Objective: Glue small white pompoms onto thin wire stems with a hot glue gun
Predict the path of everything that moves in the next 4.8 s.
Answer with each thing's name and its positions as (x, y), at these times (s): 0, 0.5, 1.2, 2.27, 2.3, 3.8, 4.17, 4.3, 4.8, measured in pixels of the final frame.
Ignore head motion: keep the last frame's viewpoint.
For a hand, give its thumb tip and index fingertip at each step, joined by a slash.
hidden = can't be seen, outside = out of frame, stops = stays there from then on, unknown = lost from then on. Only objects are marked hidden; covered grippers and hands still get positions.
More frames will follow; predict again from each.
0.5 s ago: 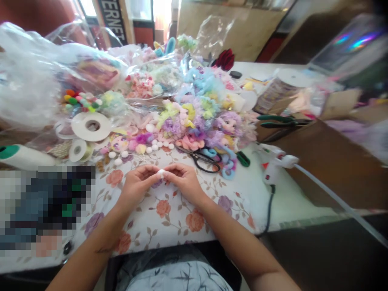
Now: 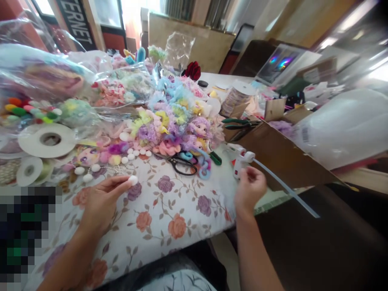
white hot glue gun: (242, 158) (242, 156) (158, 185) (157, 186) (158, 186) (234, 159) (239, 157) (241, 156) (234, 158)
small white pompom: (133, 180) (127, 177) (118, 173) (121, 173) (121, 173) (113, 172) (112, 172) (112, 172) (91, 169)
left hand: (133, 181)/(129, 177) (126, 177)/(124, 175) (118, 174)/(115, 172) (120, 176)/(116, 173) (120, 176)/(116, 173) (111, 173)/(107, 171) (111, 173)/(108, 171) (111, 174)/(108, 172) (92, 170)/(86, 170)
right hand: (241, 168)/(245, 166) (232, 161)/(236, 164) (147, 200)/(146, 199) (148, 200)/(153, 209) (148, 200)/(153, 209) (221, 167)/(222, 168) unknown

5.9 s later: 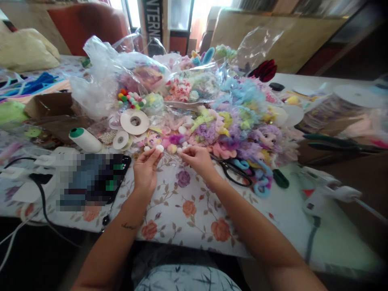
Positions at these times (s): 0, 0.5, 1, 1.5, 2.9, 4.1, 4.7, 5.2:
small white pompom: (159, 149) (177, 159) (179, 161) (184, 164) (184, 163) (190, 166) stops
thin beaded wire stem: (181, 154) (204, 171) (200, 169) (193, 167) stops
left hand: (161, 150)/(155, 149) (177, 159)/(172, 157) (179, 162)/(174, 158) (185, 166)/(181, 162) (185, 165)/(181, 162) (190, 169)/(188, 167) (190, 170)/(189, 167) (192, 172)/(189, 167)
right hand: (182, 155)/(182, 159) (206, 175)/(203, 174) (199, 169)/(199, 172) (195, 170)/(192, 169) (197, 173)/(195, 175) stops

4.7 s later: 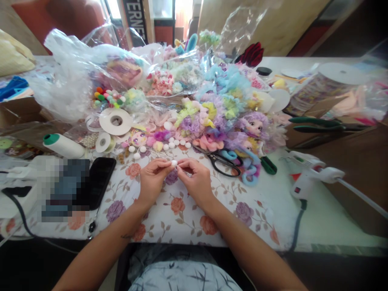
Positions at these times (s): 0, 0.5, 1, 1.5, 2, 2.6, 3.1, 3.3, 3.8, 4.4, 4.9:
thin beaded wire stem: (179, 164) (178, 165) hidden hidden hidden (180, 170) (179, 174) (174, 174) (174, 173) (171, 174) (169, 163)

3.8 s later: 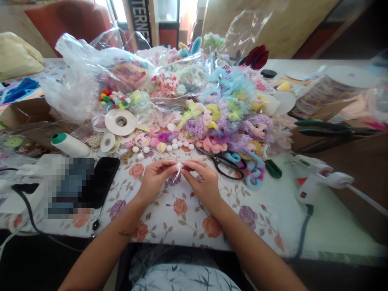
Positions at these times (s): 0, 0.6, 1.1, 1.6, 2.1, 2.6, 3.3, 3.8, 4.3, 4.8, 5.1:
small white pompom: (179, 166) (179, 168) (179, 166) (179, 166) (179, 167) (178, 169) (146, 149) (133, 158) stops
thin beaded wire stem: (178, 175) (175, 175) (173, 164) (174, 171) (174, 166) (175, 166) (140, 153) hidden hidden hidden hidden
small white pompom: hidden hidden hidden hidden hidden (185, 144) (185, 144) (185, 144) (185, 144) (185, 144) (188, 164)
small white pompom: (191, 146) (191, 146) (191, 146) (191, 146) (191, 146) (191, 146) (191, 146) (191, 146) (191, 146) (191, 148) (184, 163)
left hand: (178, 167)/(178, 164) (179, 171)/(178, 168) (179, 171)/(177, 164) (179, 172)/(180, 169) (180, 171)/(178, 166) (181, 173)/(179, 170) (148, 152)/(143, 147) (135, 157)/(135, 152) (151, 155)/(154, 153) (173, 168)/(175, 170) (175, 169)/(177, 164)
right hand: (183, 169)/(180, 165) (182, 171)/(178, 170) (182, 171)/(181, 165) (183, 170)/(179, 167) (183, 169)/(180, 164) (182, 170)/(180, 169) (187, 162)/(186, 161) (187, 162)/(186, 162) (194, 155)/(193, 152) (192, 150)/(192, 149) (187, 167)/(188, 164)

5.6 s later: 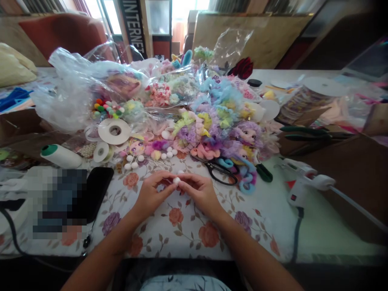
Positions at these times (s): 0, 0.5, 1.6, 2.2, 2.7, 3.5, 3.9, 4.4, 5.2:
small white pompom: (176, 181) (151, 165) (174, 179) stops
small white pompom: (181, 173) (180, 174) (180, 157) stops
left hand: (176, 184)/(177, 178) (152, 164)/(149, 162) (173, 181)/(174, 177) (174, 179)/(174, 177) (175, 181)/(173, 180) stops
right hand: (178, 182)/(175, 178) (181, 178)/(181, 172) (175, 180)/(173, 179) (175, 179)/(176, 180) (174, 180)/(175, 181) stops

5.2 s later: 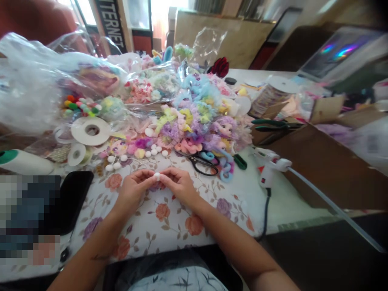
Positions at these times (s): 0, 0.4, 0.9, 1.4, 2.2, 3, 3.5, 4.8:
white hot glue gun: (269, 162) (269, 162) (269, 162) (276, 164) (179, 178) (180, 179) (180, 179) (277, 163)
small white pompom: (157, 176) (160, 180) (150, 170) (145, 167) (145, 165) (146, 166) (145, 165) (140, 164)
left hand: (159, 177)/(157, 176) (161, 181)/(157, 179) (149, 170)/(145, 169) (144, 166)/(141, 166) (144, 166)/(141, 166) (145, 167)/(143, 166) (145, 167)/(142, 166) (139, 165)/(135, 163)
right hand: (157, 177)/(157, 178) (160, 178)/(159, 180) (281, 179)/(289, 179) (252, 163)/(254, 167) (173, 188)/(174, 196) (173, 189)/(175, 201) (173, 189)/(175, 200) (264, 166)/(265, 170)

